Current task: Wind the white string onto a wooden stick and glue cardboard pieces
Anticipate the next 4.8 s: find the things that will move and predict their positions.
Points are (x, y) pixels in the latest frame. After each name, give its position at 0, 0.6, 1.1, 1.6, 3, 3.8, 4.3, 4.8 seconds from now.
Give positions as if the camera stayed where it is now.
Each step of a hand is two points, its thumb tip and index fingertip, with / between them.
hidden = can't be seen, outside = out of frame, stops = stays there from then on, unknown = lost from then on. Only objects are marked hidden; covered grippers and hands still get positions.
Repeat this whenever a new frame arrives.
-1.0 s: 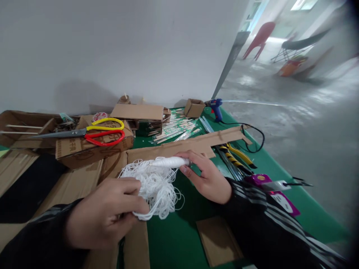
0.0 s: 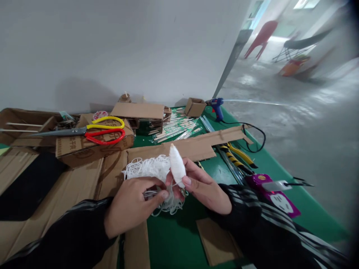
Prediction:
wooden stick wound with white string: (178, 170) (175, 169) (176, 167) (176, 168) (177, 171) (170, 194) (174, 238) (174, 196)
tangled pile of white string: (153, 181) (156, 187) (156, 187) (155, 183) (158, 190) (156, 196) (158, 193) (164, 203)
left hand: (167, 191)/(169, 192) (146, 184)/(145, 191) (144, 193)/(152, 196) (161, 208)/(167, 211) (150, 186)/(156, 184) (152, 181)/(138, 196) (163, 186)/(159, 194) (175, 200)/(180, 183)
right hand: (184, 176)/(178, 173) (181, 174)/(178, 174) (182, 174)/(178, 173) (182, 176)/(176, 174) (179, 170)/(176, 173) (172, 188)/(171, 194) (199, 263)/(178, 248) (171, 182)/(176, 212)

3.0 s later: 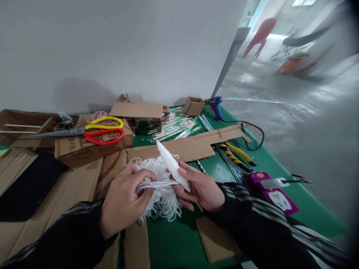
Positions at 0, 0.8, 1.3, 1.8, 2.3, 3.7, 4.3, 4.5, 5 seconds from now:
wooden stick wound with white string: (175, 170) (169, 192) (172, 236) (173, 195) (127, 162) (144, 161) (156, 164) (159, 154) (154, 163)
tangled pile of white string: (157, 189) (154, 194) (157, 192) (163, 202) (150, 189) (153, 186) (165, 199) (155, 203) (153, 196)
left hand: (148, 186)/(154, 183) (150, 180)/(136, 195) (161, 185)/(158, 192) (174, 198)/(178, 182) (111, 152)/(122, 152) (121, 145)/(137, 148) (156, 167)/(162, 160) (161, 171)/(163, 181) (159, 167)/(152, 154)
right hand: (177, 168)/(174, 172) (170, 187)/(169, 193) (196, 259)/(176, 246) (170, 181)/(175, 210) (181, 161)/(169, 170) (179, 192)/(174, 180) (180, 175)/(176, 174) (185, 170)/(180, 167) (182, 172)/(180, 183)

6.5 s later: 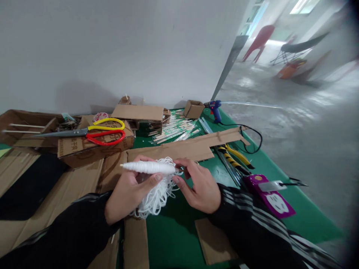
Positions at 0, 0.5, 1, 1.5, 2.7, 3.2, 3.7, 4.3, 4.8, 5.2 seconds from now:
wooden stick wound with white string: (154, 168) (168, 165) (172, 165) (181, 170) (174, 170) (178, 167) (177, 162) (169, 168) (171, 163) (178, 166)
tangled pile of white string: (155, 191) (159, 188) (156, 192) (154, 194) (154, 190) (155, 189) (157, 190) (158, 194) (158, 195) (162, 195)
left hand: (163, 174)/(157, 164) (172, 221)/(159, 182) (158, 201)/(163, 201) (158, 200)/(161, 202) (156, 179)/(159, 185) (156, 181)/(146, 182) (149, 177)/(152, 181) (164, 186)/(164, 178) (157, 178)/(152, 189) (172, 207)/(169, 197)
right hand: (174, 178)/(172, 164) (173, 177)/(169, 175) (173, 176)/(175, 171) (174, 186)/(171, 183) (167, 190)/(171, 186) (171, 186)/(177, 186) (178, 172)/(172, 175) (169, 179)/(167, 186) (171, 171)/(170, 184) (170, 178)/(172, 185)

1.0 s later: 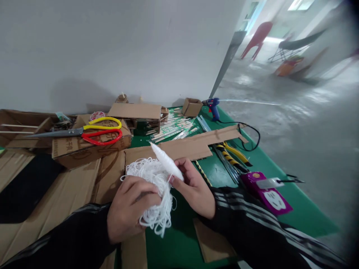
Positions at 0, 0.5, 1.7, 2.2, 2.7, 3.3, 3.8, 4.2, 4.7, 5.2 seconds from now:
wooden stick wound with white string: (169, 164) (178, 169) (172, 169) (176, 166) (175, 161) (166, 167) (168, 162) (175, 165) (172, 183) (170, 183)
tangled pile of white string: (154, 191) (152, 193) (151, 189) (152, 189) (154, 190) (155, 194) (155, 195) (159, 194) (154, 197) (154, 199)
left hand: (155, 201)/(160, 201) (155, 200)/(158, 202) (153, 179)/(156, 185) (153, 181)/(143, 182) (146, 177)/(149, 180) (161, 185)/(162, 177) (154, 178)/(149, 189) (169, 207)/(166, 197) (153, 173)/(154, 176) (153, 194)/(144, 182)
right hand: (170, 175)/(173, 170) (171, 185)/(168, 182) (165, 190)/(168, 186) (169, 185)/(174, 185) (176, 171)/(170, 175) (166, 178)/(165, 185) (168, 171)/(167, 184) (167, 177)/(170, 184) (160, 195)/(163, 201) unknown

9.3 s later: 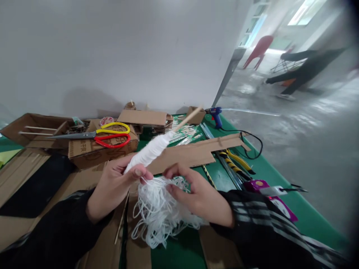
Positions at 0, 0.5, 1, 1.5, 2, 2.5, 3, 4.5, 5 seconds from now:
wooden stick wound with white string: (154, 149) (168, 175) (169, 158) (159, 169) (155, 173) (167, 154) (167, 159) (158, 170) (159, 165)
tangled pile of white string: (163, 209) (167, 210) (167, 210) (168, 215) (166, 215) (168, 215) (168, 215) (168, 212) (168, 210)
left hand: (149, 167)/(150, 178) (161, 187)/(161, 171) (155, 164)/(153, 159) (158, 180)/(152, 197) (155, 170)/(157, 167) (159, 180)/(161, 192) (146, 196)/(140, 216) (150, 175)/(152, 190) (153, 171)/(154, 178)
right hand: (172, 183)/(170, 177) (190, 176)/(187, 165) (189, 165)/(187, 164) (181, 173)/(178, 174) (178, 180)/(175, 184) (188, 166)/(191, 163) (182, 170)/(187, 171) (186, 174)/(184, 182) (185, 173)/(184, 177)

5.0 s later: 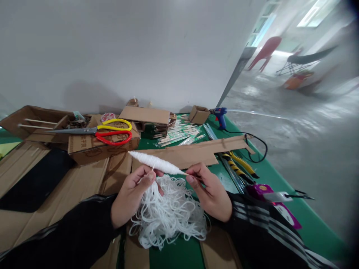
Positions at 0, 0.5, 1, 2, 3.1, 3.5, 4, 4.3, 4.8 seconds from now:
wooden stick wound with white string: (162, 165) (158, 172) (175, 181) (192, 175) (185, 187) (191, 174) (193, 176) (192, 183) (190, 180)
left hand: (156, 171)/(156, 179) (160, 177)/(161, 167) (167, 193)/(167, 181) (162, 187)/(170, 191) (175, 203)/(157, 201) (166, 182)/(166, 186) (161, 176)/(161, 181) (162, 178)/(160, 193) (165, 183)/(162, 194)
right hand: (188, 175)/(187, 178) (184, 178)/(181, 174) (179, 188)/(173, 185) (188, 181)/(184, 177) (173, 208)/(174, 194) (180, 189)/(182, 187) (186, 192)/(186, 188) (183, 198)/(174, 191) (176, 196)/(178, 194)

